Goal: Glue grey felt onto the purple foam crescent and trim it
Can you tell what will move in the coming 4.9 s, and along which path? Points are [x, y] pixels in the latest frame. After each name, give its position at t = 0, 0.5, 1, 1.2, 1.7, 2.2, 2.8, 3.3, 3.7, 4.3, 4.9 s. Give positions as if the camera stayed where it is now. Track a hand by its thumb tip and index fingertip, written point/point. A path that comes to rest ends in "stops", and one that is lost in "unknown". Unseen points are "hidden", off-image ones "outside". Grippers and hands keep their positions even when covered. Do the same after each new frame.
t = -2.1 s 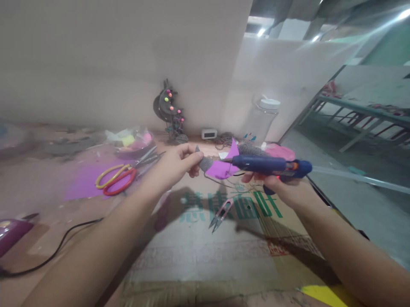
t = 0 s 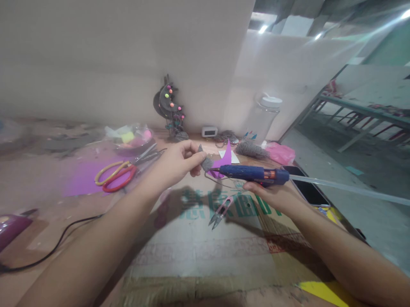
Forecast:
blue hot glue gun: [254, 174] [254, 172] [254, 171] [254, 171] [258, 150] [241, 151] stops
purple foam crescent with grey tip: [219, 166] [217, 170] [214, 173] [214, 173] [223, 180] [229, 184] [230, 161] [231, 182] [226, 195] stops
loose grey yarn strand: [233, 187] [233, 187] [233, 187] [233, 187] hidden hidden hidden [253, 182] [244, 180] [231, 182] [237, 177]
left hand: [207, 154]/[198, 160] [206, 155]/[198, 160] [207, 156]/[198, 161] [206, 157]/[198, 160] [207, 163]/[197, 168] [212, 164]/[205, 170] [211, 153]/[201, 160] [221, 176]/[213, 178] [216, 187]/[216, 181] [224, 203]/[221, 192] [223, 199]/[218, 192]
right hand: [239, 183]/[236, 175] [238, 180]/[238, 174] [240, 179]/[240, 176] [239, 179]/[241, 178] [252, 156]/[251, 158] [238, 155]/[240, 155] [240, 172]/[232, 170] [226, 199]/[224, 201] [228, 198]/[225, 199] [231, 182]/[232, 188] [230, 188]/[230, 195]

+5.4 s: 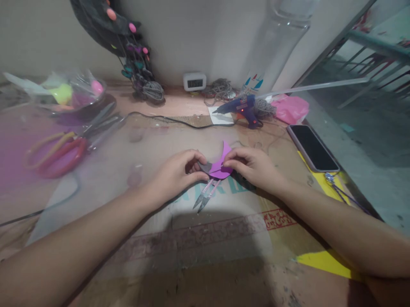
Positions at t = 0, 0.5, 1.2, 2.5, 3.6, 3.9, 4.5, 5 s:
purple foam crescent with grey tip: [220, 169] [218, 160] [215, 177] [221, 179] [220, 179] [219, 180] [216, 181] [218, 185]
left hand: [211, 177]/[206, 166] [203, 161]/[202, 162] [199, 166]/[204, 165] [207, 179]/[210, 168] [200, 174]/[210, 170] [206, 164]/[207, 146] [203, 162]/[207, 155] [205, 165]/[209, 159]

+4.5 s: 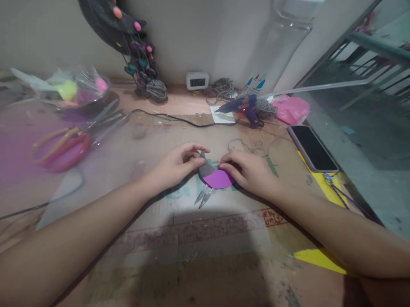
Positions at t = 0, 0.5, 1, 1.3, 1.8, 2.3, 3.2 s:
purple foam crescent with grey tip: [217, 178] [219, 182] [219, 186] [216, 188] [215, 184] [213, 183] [219, 183]
left hand: [205, 160]/[209, 152] [206, 163]/[210, 157] [207, 163]/[211, 157] [208, 165]/[213, 157] [209, 161]/[210, 156] [209, 162]/[202, 172] [208, 163]/[203, 171]
right hand: [221, 166]/[221, 167] [222, 164]/[220, 163] [218, 172]/[216, 169] [214, 182]/[214, 178] [216, 173]/[218, 176] [215, 177]/[214, 172] [225, 161]/[220, 166]

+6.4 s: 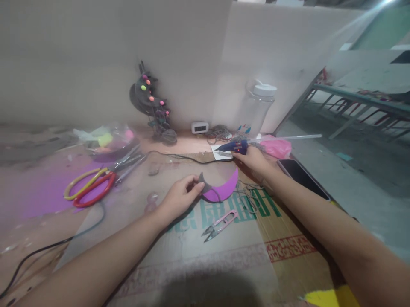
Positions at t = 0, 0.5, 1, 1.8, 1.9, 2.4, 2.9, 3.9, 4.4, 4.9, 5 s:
blue hot glue gun: [235, 148] [257, 159] [244, 194] [242, 194] [242, 194] [241, 194] [241, 195] [260, 172] [231, 147] stops
right hand: [233, 153]/[236, 152] [250, 170]/[247, 171] [235, 202]/[238, 201] [233, 201]/[243, 202] [233, 201]/[243, 202] [232, 202]/[242, 202] [232, 201]/[243, 202] [253, 177]/[248, 183] [230, 150]/[233, 149] unknown

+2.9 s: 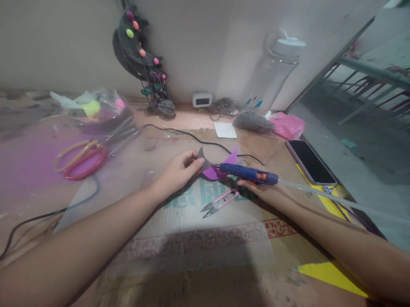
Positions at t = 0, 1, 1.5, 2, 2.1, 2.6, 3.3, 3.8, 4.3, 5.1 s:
blue hot glue gun: [247, 173] [278, 146] [238, 121] stops
purple foam crescent with grey tip: [215, 173] [221, 173] [222, 173] [220, 170] [219, 166] [213, 162] [226, 182] [228, 182] [230, 185] [233, 189]
loose grey yarn strand: [250, 166] [250, 166] [250, 166] [250, 166] [250, 166] [231, 167] [240, 155] [233, 164] [220, 172] [221, 174]
left hand: [205, 161]/[200, 165] [204, 161]/[200, 166] [205, 161]/[200, 167] [204, 159]/[200, 164] [203, 156]/[200, 162] [200, 153]/[197, 159] [208, 167]/[203, 175] [208, 165]/[202, 173] [208, 166]/[203, 174] [211, 171]/[207, 178]
right hand: [234, 180]/[245, 182] [262, 155]/[254, 162] [236, 127]/[239, 126] unknown

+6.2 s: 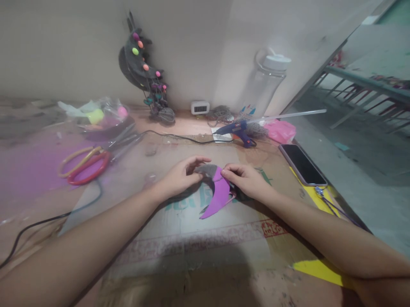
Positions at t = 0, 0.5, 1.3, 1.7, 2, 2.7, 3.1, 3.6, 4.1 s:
loose grey yarn strand: [223, 175] [221, 173] [223, 173] [222, 171] [221, 170] [244, 169] [244, 170] [223, 165] [232, 165]
left hand: [205, 177]/[211, 163] [209, 169]/[203, 177] [209, 171]/[204, 178] [208, 170]/[204, 177] [208, 170]/[203, 177] [210, 173]/[205, 179] [211, 173]/[206, 180] [208, 167]/[202, 176] [206, 166]/[200, 174]
right hand: [220, 172]/[223, 182] [218, 174]/[218, 180] [222, 175]/[218, 181] [215, 179]/[218, 181] [223, 168]/[220, 178] [214, 184]/[216, 184] [217, 184]/[218, 183] [223, 165]/[224, 163] [233, 155]/[237, 157]

